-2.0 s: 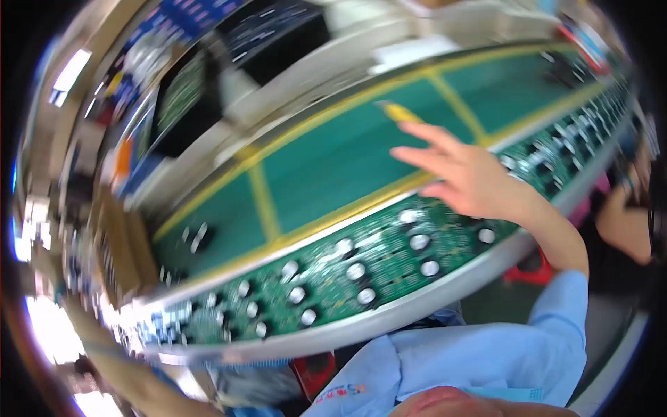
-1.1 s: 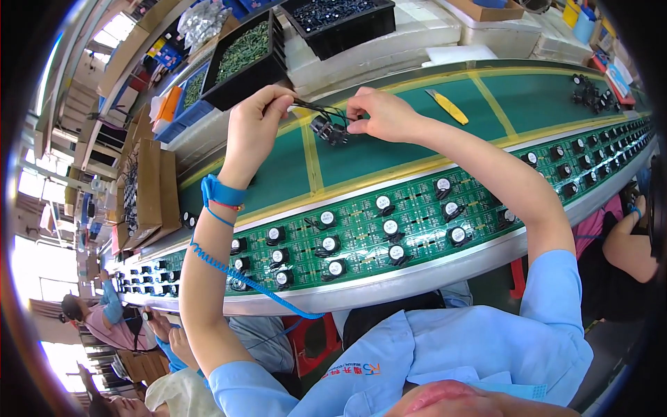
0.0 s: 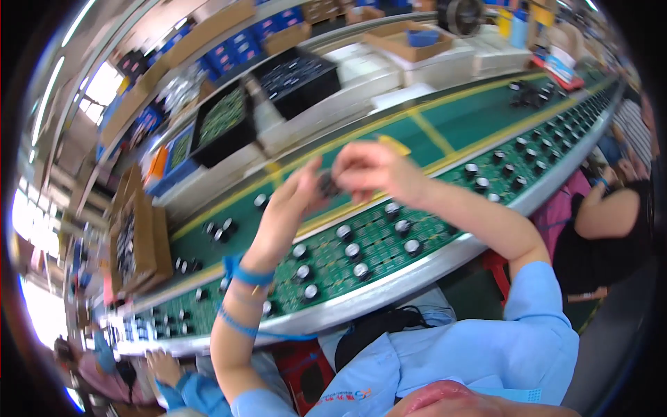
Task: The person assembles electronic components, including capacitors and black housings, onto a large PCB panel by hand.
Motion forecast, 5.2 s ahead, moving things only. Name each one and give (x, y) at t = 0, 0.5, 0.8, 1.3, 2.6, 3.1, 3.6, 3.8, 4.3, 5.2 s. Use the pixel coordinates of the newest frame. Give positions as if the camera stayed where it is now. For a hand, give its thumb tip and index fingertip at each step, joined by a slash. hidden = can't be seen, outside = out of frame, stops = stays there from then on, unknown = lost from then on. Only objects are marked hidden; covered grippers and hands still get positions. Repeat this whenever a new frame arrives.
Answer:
black wired buzzer with white top: (328, 185) (303, 256) (267, 259) (267, 254) (327, 254) (308, 219) (312, 232) (317, 238) (362, 199) (333, 202)
black wired buzzer with white top: (271, 198) (289, 191) stops
left hand: (306, 176)/(319, 160) (301, 261)/(301, 235) (270, 266)/(265, 244) (270, 258)/(268, 239) (332, 257)/(333, 232) (320, 227)/(309, 199) (325, 232)/(302, 201) (329, 237)/(304, 205) (375, 208)/(365, 176) (339, 211)/(332, 176)
right hand: (340, 182)/(337, 179) (349, 217)/(353, 209) (361, 224)/(370, 219) (367, 253)/(374, 260) (363, 265)/(366, 268) (333, 205)/(324, 217) (326, 221)/(324, 231) (340, 215)/(334, 220) (359, 195)/(364, 201) (365, 174)/(366, 169)

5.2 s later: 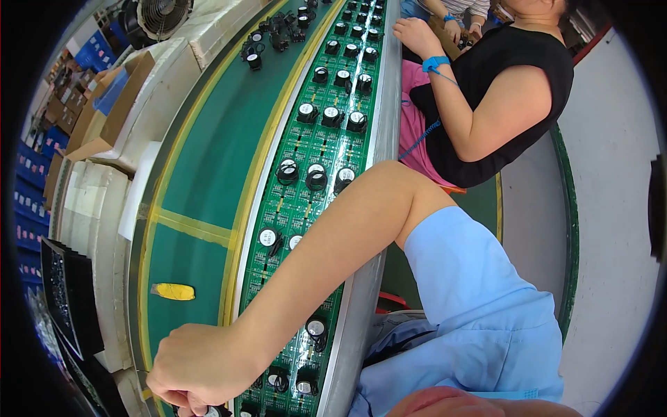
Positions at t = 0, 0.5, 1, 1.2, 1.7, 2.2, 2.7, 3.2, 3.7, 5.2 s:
black wired buzzer with white top: (213, 413) outside outside outside outside outside outside stops
left hand: (224, 414)/(183, 401) outside outside outside outside outside outside outside outside outside
right hand: (200, 406)/(194, 400) outside/(206, 416) (202, 409)/(175, 401) (208, 404)/(181, 391) (193, 372)/(159, 377) (169, 381)/(162, 393) unknown

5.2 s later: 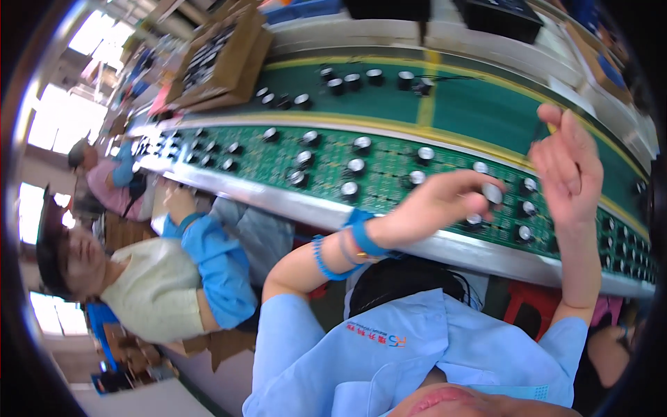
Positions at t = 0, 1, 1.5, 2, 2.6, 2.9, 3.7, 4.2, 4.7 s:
black wired buzzer with white top: (491, 194) (478, 181) (473, 163) (475, 167) (487, 167) (483, 164) (475, 138) (362, 101) (382, 93)
black wired buzzer with white top: (405, 79) (405, 79) (405, 79) (405, 79) (405, 79) (405, 79) (405, 79) (405, 79) (436, 76)
left hand: (485, 203)/(499, 187) (462, 191)/(481, 168) (470, 178)/(465, 121) (465, 181)/(481, 105) (477, 178)/(505, 119) (470, 174)/(490, 134) (470, 152)/(473, 115) (370, 107)/(356, 80) (379, 90)/(367, 48)
right hand: (577, 120)/(540, 110) (508, 184)/(518, 185) (512, 137)/(481, 149) (509, 141)/(472, 130) (503, 142)/(478, 137) (497, 154)/(479, 145) (494, 169)/(507, 106) (462, 78)/(459, 56) (486, 60)/(488, 61)

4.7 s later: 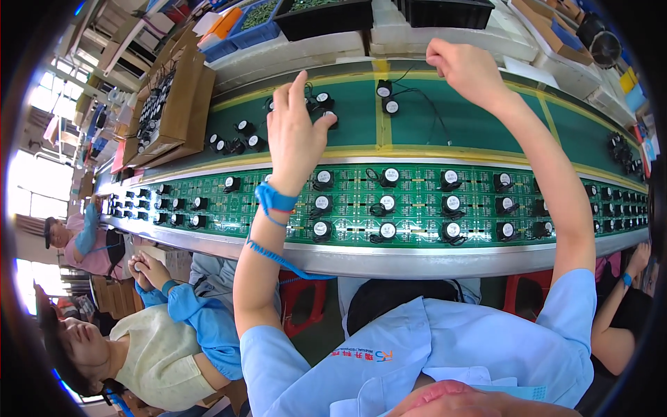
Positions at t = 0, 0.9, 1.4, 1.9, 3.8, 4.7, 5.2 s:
black wired buzzer with white top: (384, 89) (457, 96) (397, 182) (385, 174) (424, 223) (466, 231) (478, 205)
left hand: (327, 116)/(305, 75) (466, 110)/(443, 71) (395, 189)/(402, 158) (392, 184)/(390, 150) (407, 216)/(409, 193) (482, 241)/(489, 201) (495, 220)/(485, 178)
right hand: (435, 58)/(437, 58) (480, 94)/(465, 64) (500, 136)/(505, 134) (495, 158)/(489, 96) (494, 243)/(492, 249) (530, 184)/(507, 191) (517, 167)/(499, 145)

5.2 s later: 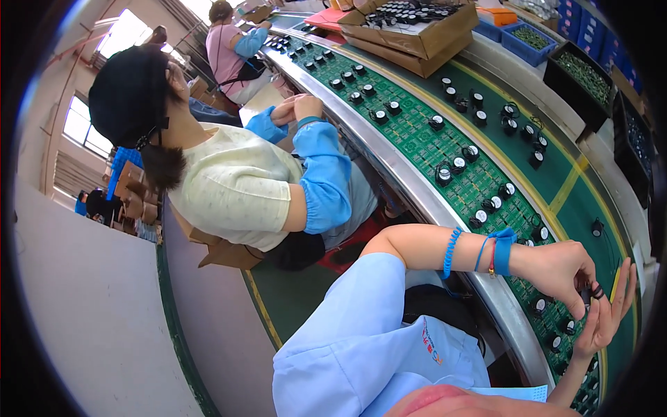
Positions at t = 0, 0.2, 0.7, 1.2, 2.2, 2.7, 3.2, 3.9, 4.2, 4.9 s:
black wired buzzer with white top: (584, 295) (586, 278) (600, 263) (603, 271) (584, 264) (555, 177) (554, 161) (560, 159) stops
black wired buzzer with white top: (597, 227) (597, 227) (597, 227) (597, 227) (597, 227) (597, 227) (595, 228) (589, 253) (562, 285) (567, 261)
left hand: (573, 318)/(586, 291) (581, 305)/(587, 284) (600, 290)/(611, 258) (584, 309)/(609, 267) (578, 287)/(605, 231) (561, 194)/(560, 174) (560, 173)/(564, 145) (592, 233)/(596, 210) (572, 284)/(571, 290) (559, 265)/(566, 252)
right hand: (601, 303)/(604, 282) (592, 295)/(602, 271) (604, 277)/(612, 249) (607, 290)/(612, 254) (588, 281)/(601, 257) (611, 239)/(621, 221) (597, 243)/(599, 243) (616, 268)/(616, 268) (610, 294)/(615, 298) (589, 356)/(579, 357)

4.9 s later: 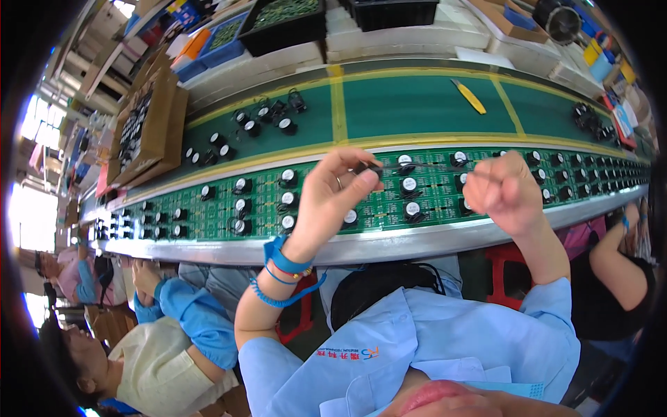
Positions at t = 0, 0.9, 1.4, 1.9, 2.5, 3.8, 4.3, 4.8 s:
black wired buzzer with white top: (368, 172) (464, 198) (470, 164) (460, 132) (476, 133) (461, 135) (455, 143) (318, 101)
left hand: (373, 178)/(371, 158) (445, 195)/(448, 181) (446, 161)/(449, 147) (448, 149)/(430, 122) (442, 154)/(427, 110) (443, 156)/(425, 101) (440, 161)/(426, 112) (327, 108)/(313, 92)
right hand: (498, 193)/(491, 204) (476, 143)/(469, 144) (478, 152)/(469, 179) (451, 137)/(456, 131) (450, 163)/(463, 153) (478, 165)/(499, 99) (454, 156)/(442, 130) (468, 157)/(468, 113)

